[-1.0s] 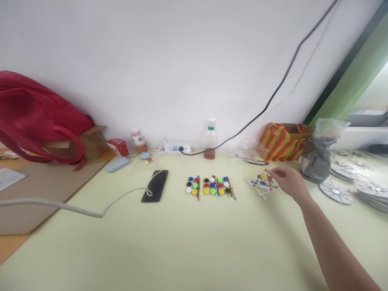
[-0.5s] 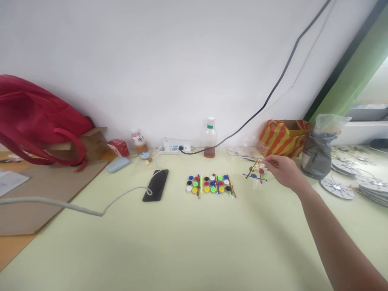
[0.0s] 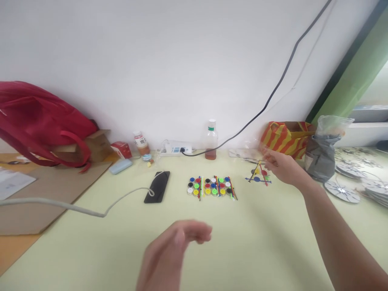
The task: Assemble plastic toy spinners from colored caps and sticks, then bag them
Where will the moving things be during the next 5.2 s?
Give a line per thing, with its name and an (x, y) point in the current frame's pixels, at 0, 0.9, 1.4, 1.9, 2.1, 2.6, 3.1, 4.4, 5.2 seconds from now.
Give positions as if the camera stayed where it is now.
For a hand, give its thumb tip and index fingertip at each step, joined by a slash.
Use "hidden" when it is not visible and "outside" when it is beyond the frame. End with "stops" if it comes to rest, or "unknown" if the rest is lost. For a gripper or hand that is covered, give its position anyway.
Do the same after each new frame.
clear plastic bag: (259, 165) (264, 165) (277, 151) (249, 149) (238, 148) stops
bunch of colored caps and sticks: (259, 175) (265, 183) (252, 178) stops
right hand: (267, 164)/(264, 163) (264, 164)/(260, 165) (293, 147)/(289, 145) unknown

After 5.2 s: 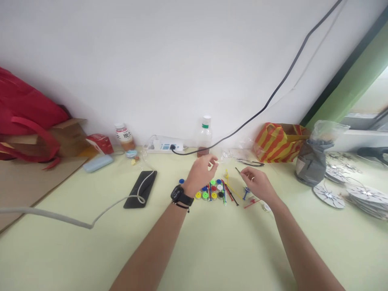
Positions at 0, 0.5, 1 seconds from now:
left hand: (219, 166)/(221, 163) (221, 176)/(222, 178) (232, 196)/(232, 199)
right hand: (241, 175)/(241, 178) (232, 188)/(232, 192) (232, 183)/(227, 175)

